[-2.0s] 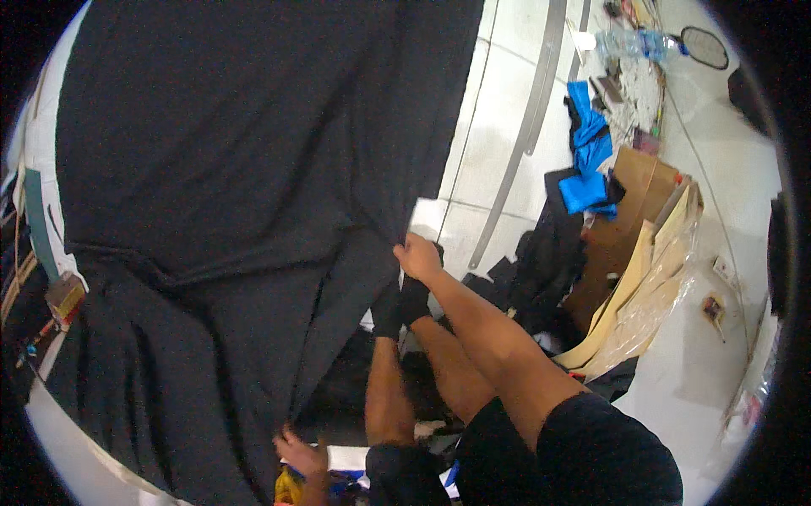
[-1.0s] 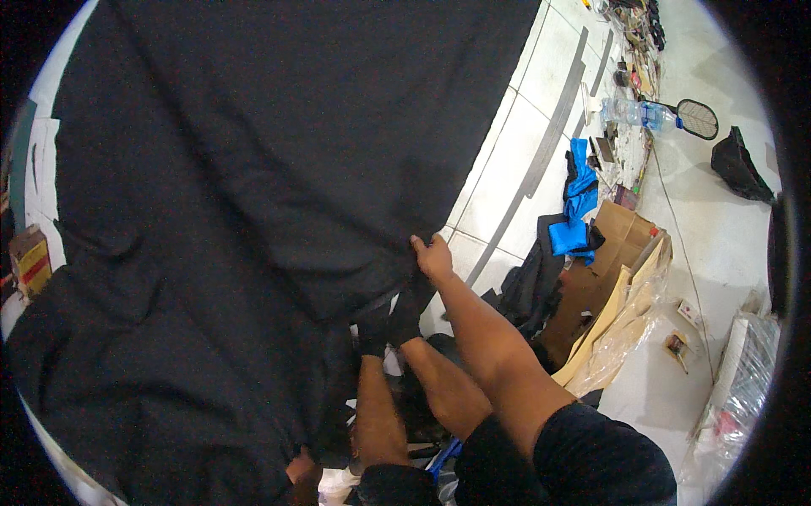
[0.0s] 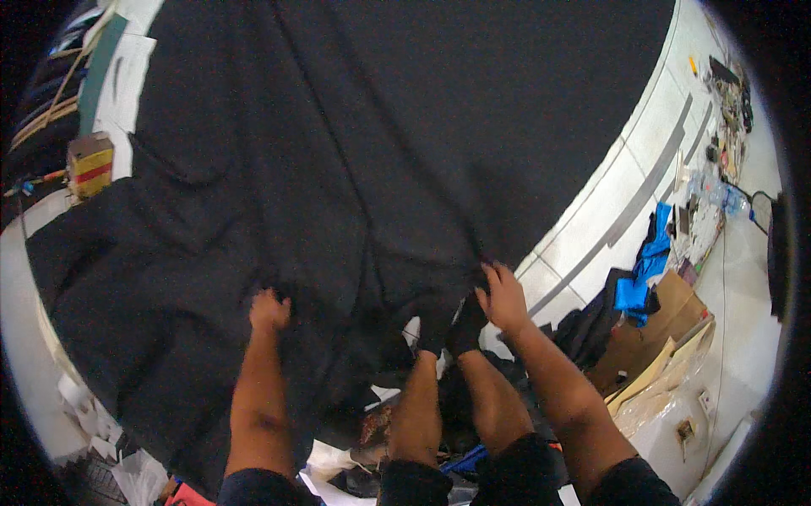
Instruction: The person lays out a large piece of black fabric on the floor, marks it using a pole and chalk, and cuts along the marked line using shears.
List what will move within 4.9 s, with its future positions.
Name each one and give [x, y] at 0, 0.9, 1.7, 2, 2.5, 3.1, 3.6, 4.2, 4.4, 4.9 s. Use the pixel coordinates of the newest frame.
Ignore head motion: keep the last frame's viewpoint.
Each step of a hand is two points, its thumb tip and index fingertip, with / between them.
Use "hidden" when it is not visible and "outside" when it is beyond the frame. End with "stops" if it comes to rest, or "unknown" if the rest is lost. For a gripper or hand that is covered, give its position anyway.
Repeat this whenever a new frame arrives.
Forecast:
large black fabric: [374, 152] outside outside outside outside outside [400, 72] [423, 83] [414, 79] outside
left hand: [299, 300]/[282, 288] [200, 274]/[225, 270] unknown
right hand: [486, 294]/[493, 268] [668, 296]/[669, 281] [198, 35]/[247, 47] unknown

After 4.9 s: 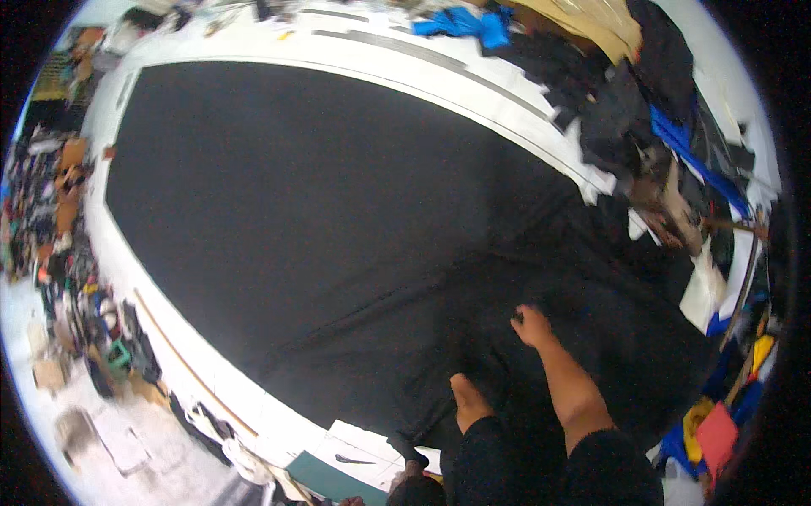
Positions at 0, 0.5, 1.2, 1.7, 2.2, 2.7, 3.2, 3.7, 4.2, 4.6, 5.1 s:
large black fabric: [367, 234] [367, 234] [367, 234] [367, 234] [367, 234] [367, 234] [367, 234] [345, 302] [341, 304] [311, 298] [344, 302]
left hand: [357, 505]/[356, 497] outside outside [222, 487]/[225, 483] [218, 480]/[220, 475] [219, 501]/[223, 499] [198, 411]/[198, 409] [232, 375]/[231, 370] [233, 351]/[229, 342] [236, 353]/[226, 343] [240, 348]/[230, 336]
right hand: [513, 320]/[519, 310] [490, 411]/[501, 395] [373, 469]/[383, 456] [233, 452]/[239, 442] [239, 498]/[246, 491] outside [345, 434]/[349, 428] [367, 423]/[368, 419] [361, 437]/[363, 433] [372, 440]/[373, 435] [371, 441]/[372, 441]

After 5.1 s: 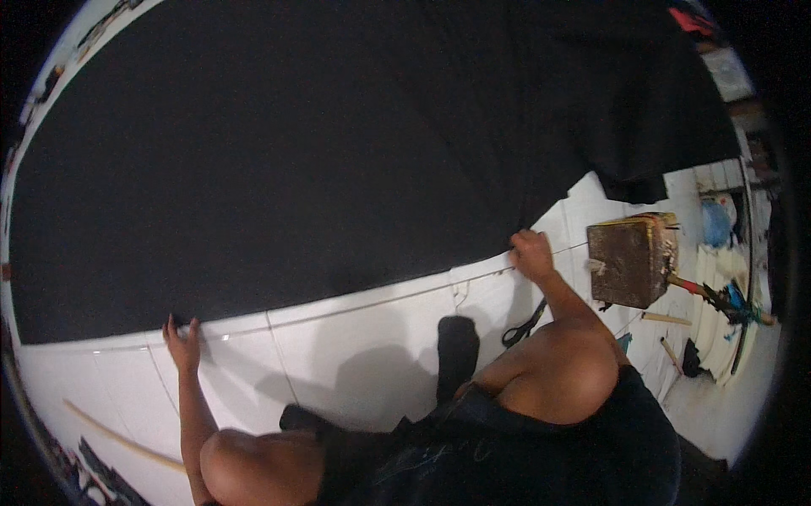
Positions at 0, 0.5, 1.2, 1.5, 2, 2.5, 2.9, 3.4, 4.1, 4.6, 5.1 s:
large black fabric: [304, 139] [169, 142] stops
long tan pole: [142, 450] [142, 450] [142, 450] [142, 450] [142, 450] [135, 465] [80, 340] [98, 283] [130, 130] [354, 64] [384, 56]
left hand: [193, 322]/[169, 316] [179, 315]/[167, 310] [188, 301]/[179, 292] [194, 320]/[200, 318] [251, 485]/[255, 501] [192, 461]/[191, 460] [158, 331]/[164, 325] [139, 295]/[123, 305] [149, 309]/[131, 315] unknown
right hand: [515, 253]/[517, 247] [453, 277]/[448, 255] [447, 283]/[425, 262] [459, 286]/[447, 261] [457, 271]/[460, 262] [313, 251]/[309, 231] [226, 350]/[213, 315] [191, 271]/[183, 248] [221, 180]/[232, 158] [473, 260]/[490, 244] [451, 207]/[463, 194]

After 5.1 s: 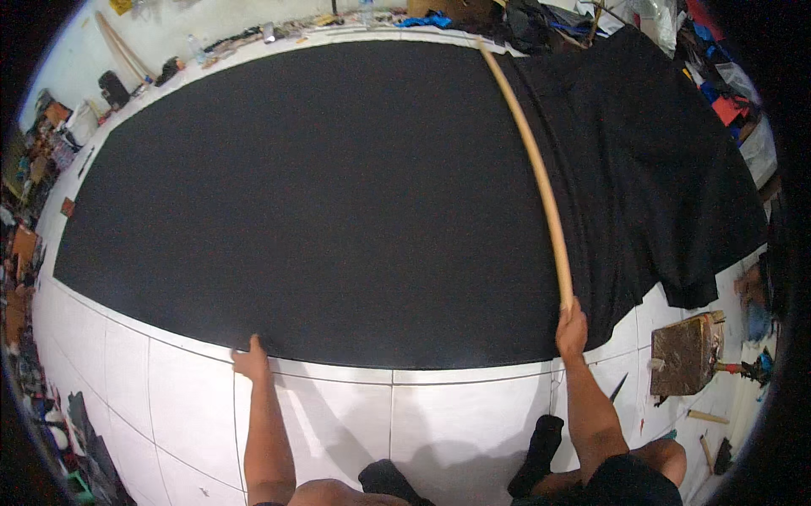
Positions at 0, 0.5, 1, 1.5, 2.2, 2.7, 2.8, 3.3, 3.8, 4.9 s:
long tan pole: [542, 177] [370, 173] [532, 179] [484, 165] [224, 352] [217, 223] [238, 191] [252, 150] [164, 230] [538, 186]
left hand: [258, 335]/[240, 339] [273, 339]/[279, 350] [271, 343]/[278, 353] [277, 344]/[281, 349] [255, 357]/[249, 359] [273, 335]/[248, 335] [273, 335]/[248, 335] [273, 338]/[248, 338] [275, 339]/[249, 338] [295, 348]/[261, 345]
right hand: [566, 307]/[574, 298] [456, 268]/[457, 245] [559, 304]/[571, 284] [519, 319]/[531, 297] [419, 375]/[398, 366] [361, 262]/[349, 243] [354, 233]/[347, 214] [314, 197]/[319, 180] [251, 258]/[243, 243] [592, 343]/[599, 323]

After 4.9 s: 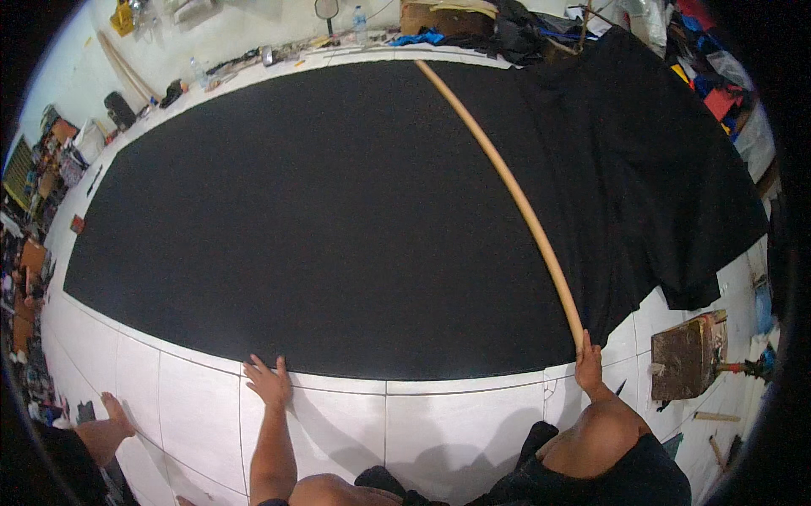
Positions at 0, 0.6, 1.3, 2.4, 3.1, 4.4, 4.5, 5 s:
long tan pole: [520, 196] [449, 208] [272, 403] [249, 434] [226, 428] stops
left hand: [284, 360]/[252, 357] [321, 419]/[320, 408] [347, 405]/[347, 404] [256, 409]/[234, 406] [418, 351]/[389, 330] [349, 368]/[338, 375] [350, 368]/[347, 373] [352, 372]/[351, 377]
right hand: [580, 350]/[586, 330] [544, 370]/[551, 347] [501, 422]/[490, 406] [554, 384]/[553, 377] [541, 369]/[544, 350] [572, 388]/[575, 373] [582, 389]/[586, 376] [590, 409]/[592, 400]

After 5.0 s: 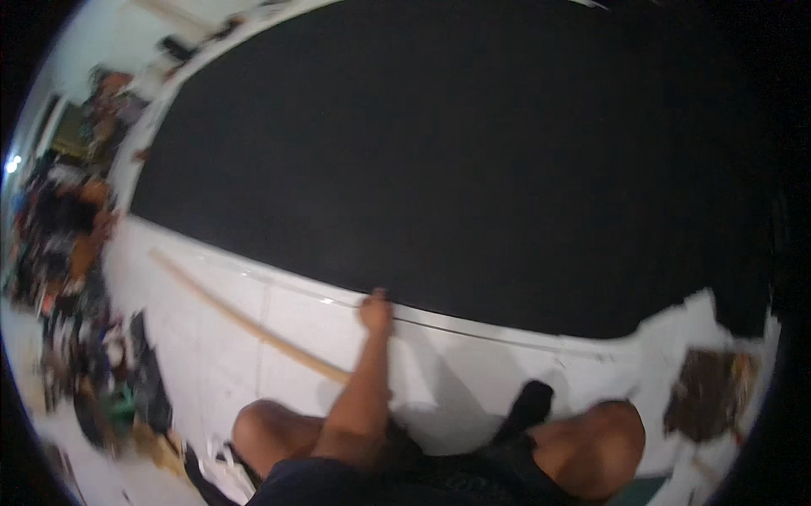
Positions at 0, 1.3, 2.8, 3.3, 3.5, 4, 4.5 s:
black-handled shears: hidden [560, 354] [553, 339] [565, 310] [556, 308] [563, 289] [568, 276]
left hand: [379, 289]/[378, 294] [542, 328]/[542, 317] [536, 332]/[540, 317] [537, 344]/[541, 324] [535, 349]/[539, 329] [535, 346]/[539, 320] [531, 349]/[539, 318]
right hand: [593, 397]/[600, 385] [536, 381]/[532, 393] [532, 360]/[532, 372] [541, 335]/[540, 346] [540, 335]/[540, 346] [537, 308]/[537, 324] [547, 294]/[545, 316]

